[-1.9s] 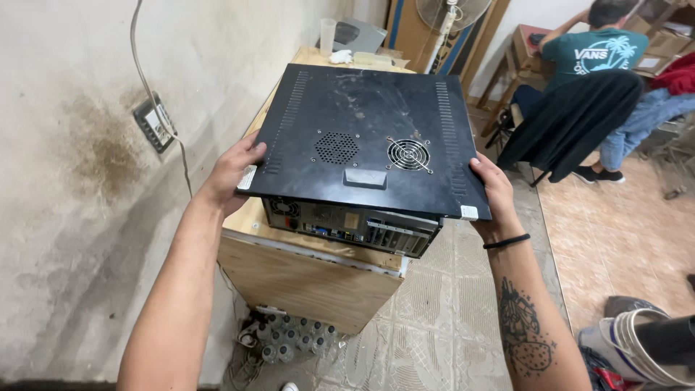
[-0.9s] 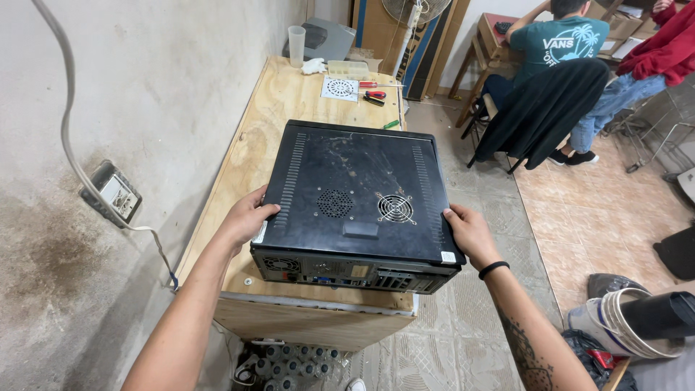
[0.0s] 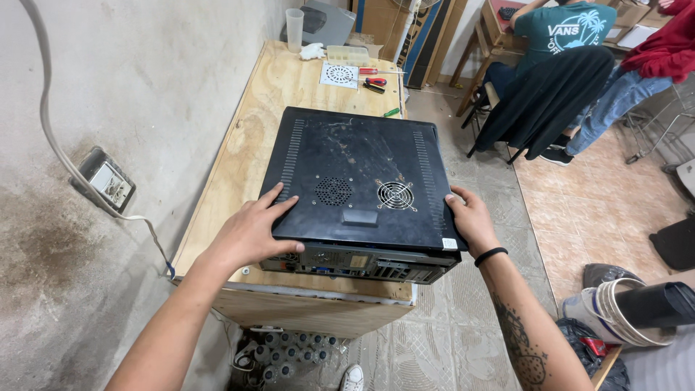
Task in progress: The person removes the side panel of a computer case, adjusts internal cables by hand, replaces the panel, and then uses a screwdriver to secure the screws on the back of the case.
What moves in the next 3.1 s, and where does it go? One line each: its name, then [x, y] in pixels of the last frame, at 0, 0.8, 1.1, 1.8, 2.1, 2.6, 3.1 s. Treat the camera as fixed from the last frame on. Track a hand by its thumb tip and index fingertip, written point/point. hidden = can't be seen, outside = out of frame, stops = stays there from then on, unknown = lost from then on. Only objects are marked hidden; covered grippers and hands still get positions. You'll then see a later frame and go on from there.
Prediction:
black computer side panel: [364, 175] [366, 172] [368, 170] [364, 142] [366, 139] [369, 131] [367, 122]
left hand: [302, 251]/[295, 200] [308, 239]/[298, 199] [307, 230]/[298, 192] [292, 165]/[287, 142] [295, 159]/[284, 137] [291, 149]/[282, 125] [275, 140]/[276, 111]
right hand: [447, 197]/[447, 188] [450, 194]/[451, 186] [458, 181]/[456, 183] [424, 217]/[436, 222] [399, 217]/[412, 212] [391, 206]/[396, 220] [390, 212]/[390, 208]

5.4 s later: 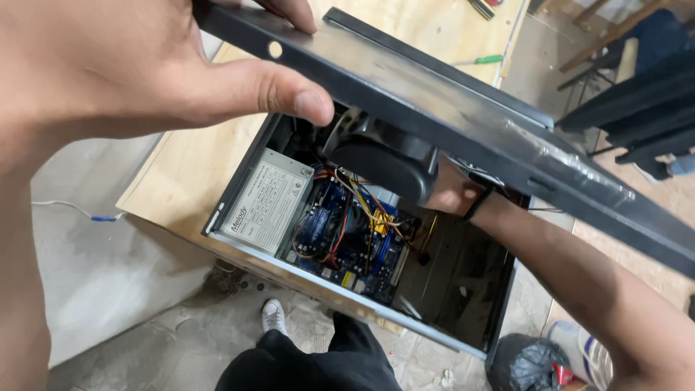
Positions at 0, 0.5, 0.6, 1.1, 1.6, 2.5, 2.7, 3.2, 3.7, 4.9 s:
black computer side panel: hidden hidden hidden [437, 129] [493, 67] stops
fan cable with white connector: hidden hidden hidden hidden [358, 122] [370, 148] [370, 148] [375, 144] [376, 142] [370, 141]
power cable with black connector: [353, 187] [353, 187] [353, 187] [353, 187] [346, 165] [360, 154] [359, 154] [364, 151] [359, 150] [360, 147]
right hand: [379, 179]/[363, 135] [347, 150]/[332, 122] [343, 143]/[329, 119] [352, 142]/[347, 127] [354, 124]/[356, 116] [368, 142]/[366, 146] [366, 148]/[364, 147] [368, 142]/[364, 133] [367, 157]/[371, 128] [365, 138]/[377, 144]

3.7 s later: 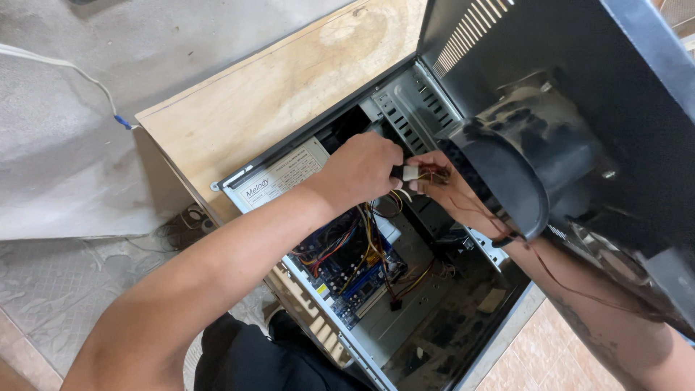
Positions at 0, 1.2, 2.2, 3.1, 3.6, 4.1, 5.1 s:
black computer side panel: [592, 147] [592, 147] [592, 147] [592, 147] [592, 147] [549, 218] [431, 223]
fan cable with white connector: [412, 173] [409, 169] [408, 166] [409, 172] [402, 177] [401, 186] hidden
power cable with black connector: [397, 172] [400, 169] [400, 171] [401, 181] [392, 183] [390, 196] hidden
left hand: [399, 177]/[392, 175] [401, 179]/[397, 166] [400, 170]/[385, 177] [392, 170]/[382, 185] [377, 149]/[358, 123] [462, 64]/outside [273, 210]/[264, 153]
right hand: [399, 181]/[412, 159] [407, 165]/[412, 174] [404, 160]/[406, 172] [401, 171]/[408, 176] [397, 175]/[402, 169] [399, 198]/[396, 179] outside/[512, 378]

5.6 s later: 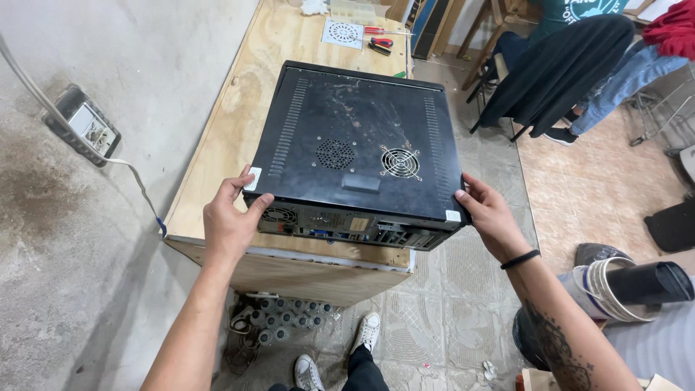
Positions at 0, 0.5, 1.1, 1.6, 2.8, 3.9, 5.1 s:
black computer side panel: [361, 137] [359, 141] [359, 146] [357, 146] [354, 148] [348, 165] [349, 176]
left hand: [273, 195]/[252, 179] [269, 200]/[247, 182] [271, 210]/[253, 194] [271, 215]/[256, 197] [278, 170]/[268, 146] [314, 85]/[289, 60] [310, 80]/[294, 69]
right hand: [455, 192]/[461, 173] [449, 203]/[459, 182] [441, 202]/[455, 189] [435, 235]/[450, 193] [442, 197]/[446, 176] [413, 101]/[439, 81] [413, 95]/[424, 90]

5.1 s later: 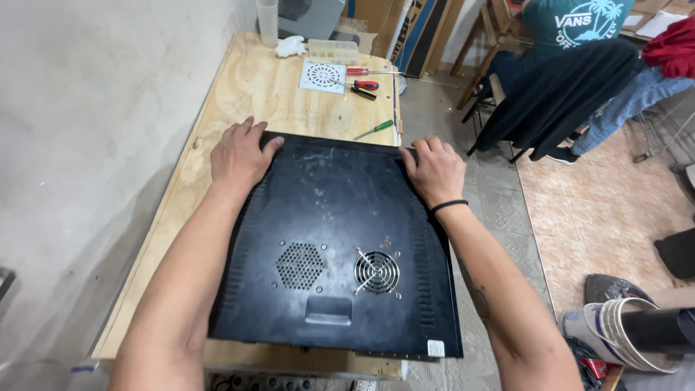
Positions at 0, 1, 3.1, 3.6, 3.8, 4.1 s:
black computer side panel: [335, 234] [338, 210] [306, 216] stops
left hand: [281, 141]/[264, 125] [238, 306]/[202, 262] unknown
right hand: [402, 151]/[415, 145] [427, 321]/[450, 289] unknown

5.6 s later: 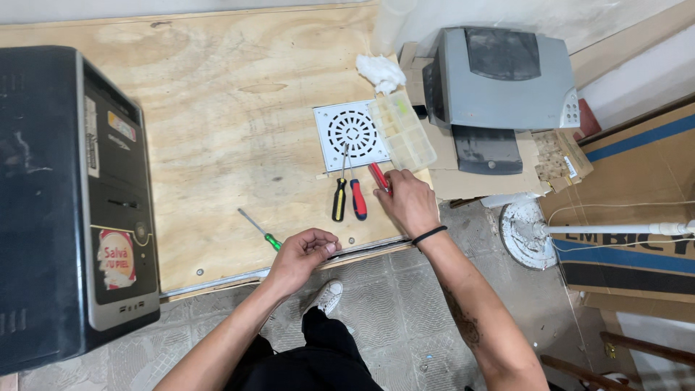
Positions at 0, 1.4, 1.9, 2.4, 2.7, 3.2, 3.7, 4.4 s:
long red-handled screwdriver: [386, 187] outside outside outside outside outside outside outside
left hand: [336, 249]/[338, 239] outside outside outside outside outside outside outside
right hand: [378, 193]/[388, 182] outside outside outside outside outside outside outside

